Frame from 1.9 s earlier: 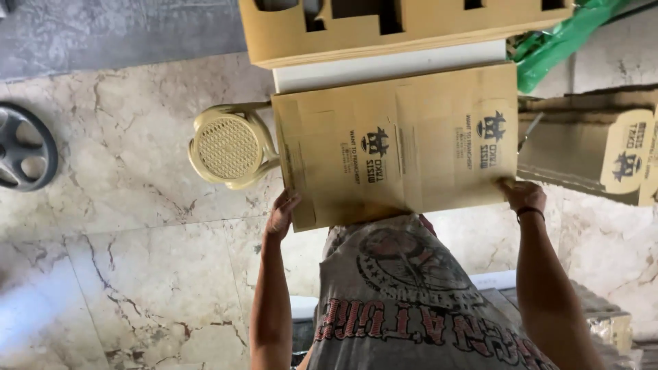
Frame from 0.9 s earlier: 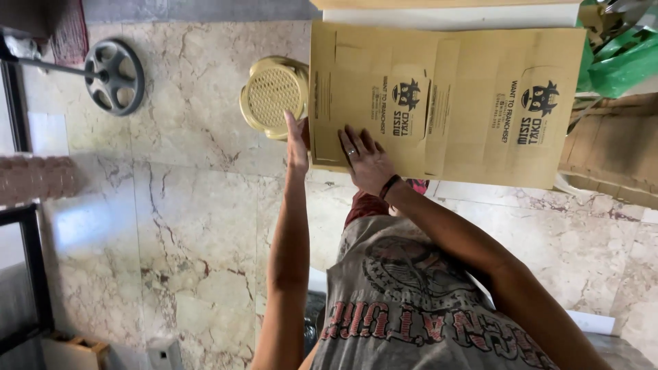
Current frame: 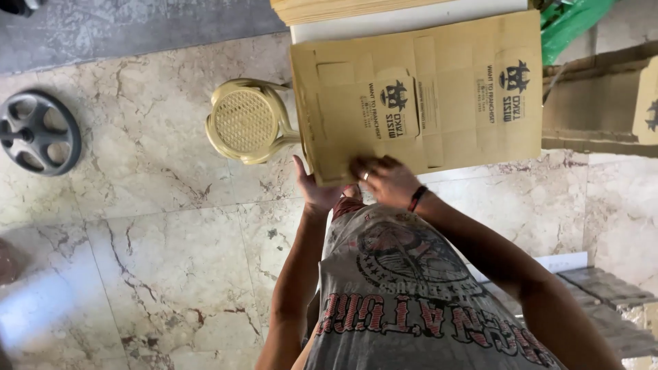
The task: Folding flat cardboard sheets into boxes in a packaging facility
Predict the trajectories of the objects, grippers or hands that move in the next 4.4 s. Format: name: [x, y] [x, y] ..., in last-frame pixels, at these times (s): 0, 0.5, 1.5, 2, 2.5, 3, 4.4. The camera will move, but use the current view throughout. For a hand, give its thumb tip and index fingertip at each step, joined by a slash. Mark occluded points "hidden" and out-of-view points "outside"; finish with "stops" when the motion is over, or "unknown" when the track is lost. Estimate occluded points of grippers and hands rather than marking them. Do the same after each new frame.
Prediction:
bunch of printed die-cut cardboard sheets: [419, 101] [441, 109] [428, 116] [400, 147] [420, 127] [418, 123] [406, 132]
left hand: [289, 153]/[325, 157] [355, 160]/[354, 152] [287, 190]/[283, 179] [297, 198]/[289, 192] [488, 152]/[469, 109] [484, 151]/[478, 105] [298, 191]/[290, 193]
right hand: [355, 181]/[366, 174] [465, 161]/[438, 169] [528, 164]/[526, 157] [514, 185]/[503, 185] [508, 159]/[510, 172] [499, 164]/[505, 177] [509, 76]/[503, 85]

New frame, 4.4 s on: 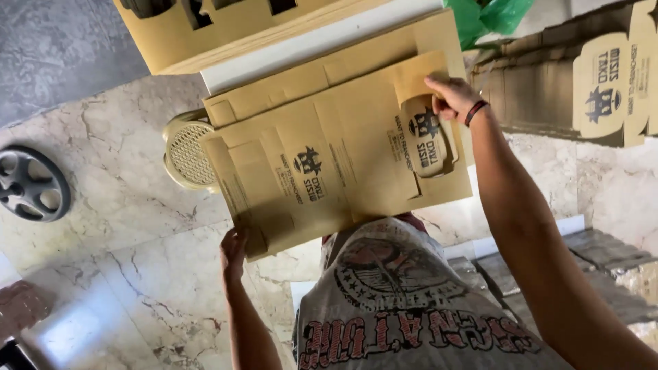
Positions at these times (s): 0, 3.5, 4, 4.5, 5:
left hand: [246, 228]/[242, 229] [366, 203]/[369, 184] [362, 203]/[365, 186] [346, 207]/[345, 195] [338, 217]/[340, 207]

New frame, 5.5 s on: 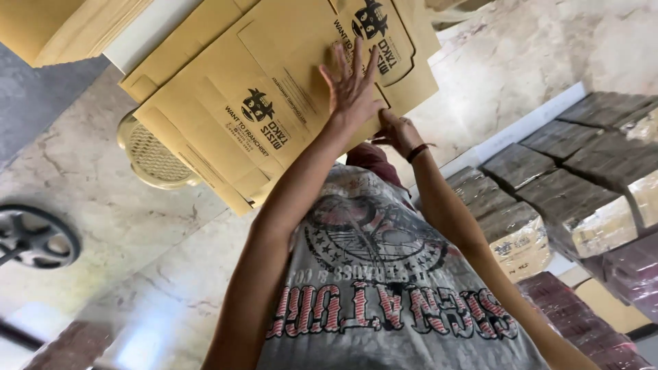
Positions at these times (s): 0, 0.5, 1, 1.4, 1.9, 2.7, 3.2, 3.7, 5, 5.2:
bunch of printed die-cut cardboard sheets: [293, 82] [312, 68] [317, 68] [317, 66] [316, 65] [310, 60] [298, 76] [311, 72] [290, 110] [295, 89]
left hand: [379, 101]/[374, 45] [381, 87]/[381, 30] [372, 82]/[384, 26] [360, 78]/[386, 28] [358, 88]/[369, 33] [353, 99]/[361, 45] [326, 120]/[327, 53] [310, 95]/[337, 51] [241, 151]/[229, 115] [259, 180]/[260, 130]
right hand: [385, 107]/[377, 124] [394, 96]/[389, 105] [387, 93]/[384, 113] [385, 96]/[380, 109] [385, 90]/[384, 102] [385, 89]/[378, 97] [323, 132]/[325, 138] [330, 138]/[338, 166] [270, 209]/[265, 214] [266, 210]/[264, 214]

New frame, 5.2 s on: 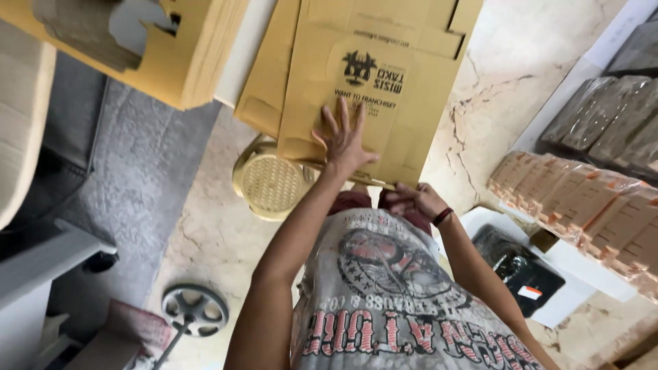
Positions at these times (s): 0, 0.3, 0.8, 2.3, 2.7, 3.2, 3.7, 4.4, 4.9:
bunch of printed die-cut cardboard sheets: [382, 46] [381, 59] [377, 50] [382, 41] [376, 46] [388, 48] [393, 29] [414, 43] [473, 3]
left hand: [376, 157]/[362, 103] [379, 158]/[365, 101] [391, 150]/[375, 95] [403, 119]/[393, 70] [399, 117]/[396, 70] [397, 117]/[402, 77] [373, 62]/[377, 41] outside outside
right hand: [394, 184]/[392, 193] [399, 186]/[395, 199] [419, 143]/[415, 153] [409, 120]/[411, 133] [411, 124]/[412, 138] [422, 121]/[423, 134] [420, 123]/[427, 140] [423, 140]/[431, 140] [543, 103]/[533, 92]

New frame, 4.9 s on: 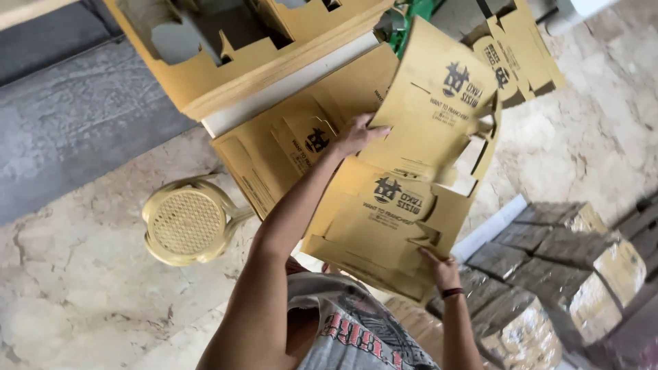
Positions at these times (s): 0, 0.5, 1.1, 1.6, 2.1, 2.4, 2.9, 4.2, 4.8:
bunch of printed die-cut cardboard sheets: [406, 170] [354, 154] [322, 172] [323, 163] [321, 168] [326, 167] [331, 176] [335, 168] [337, 167]
left hand: [402, 136]/[392, 128] [319, 240]/[333, 226] [354, 231]/[355, 230] [421, 145]/[401, 121] [429, 143]/[398, 115] [396, 147]/[396, 118] [386, 168]/[407, 142] [374, 172]/[392, 147] [389, 150]/[407, 143]
right hand: [427, 256]/[422, 246] [471, 134]/[477, 111] [435, 141]/[444, 145] [443, 143]/[452, 150] [442, 150]/[450, 157] [451, 133]/[441, 151] [408, 176]/[403, 178] [401, 170]/[401, 171] [405, 169]/[407, 175]

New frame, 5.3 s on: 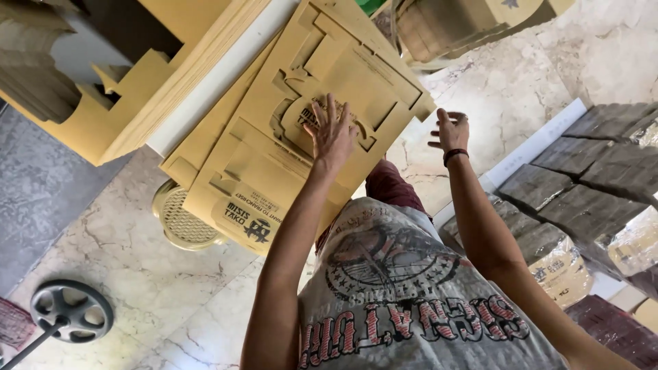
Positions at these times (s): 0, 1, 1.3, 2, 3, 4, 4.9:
bunch of cut-out cardboard box blanks: hidden [356, 84] [368, 88] outside outside outside outside
left hand: [350, 132]/[350, 106] [410, 132]/[393, 105] [409, 134]/[389, 103] [452, 64]/[431, 39] outside [355, 215]/[356, 211] [268, 240]/[247, 240]
right hand: [433, 106]/[443, 113] [415, 103]/[409, 103] [429, 97]/[430, 95] outside outside [487, 69]/[486, 67] [376, 140]/[378, 156]

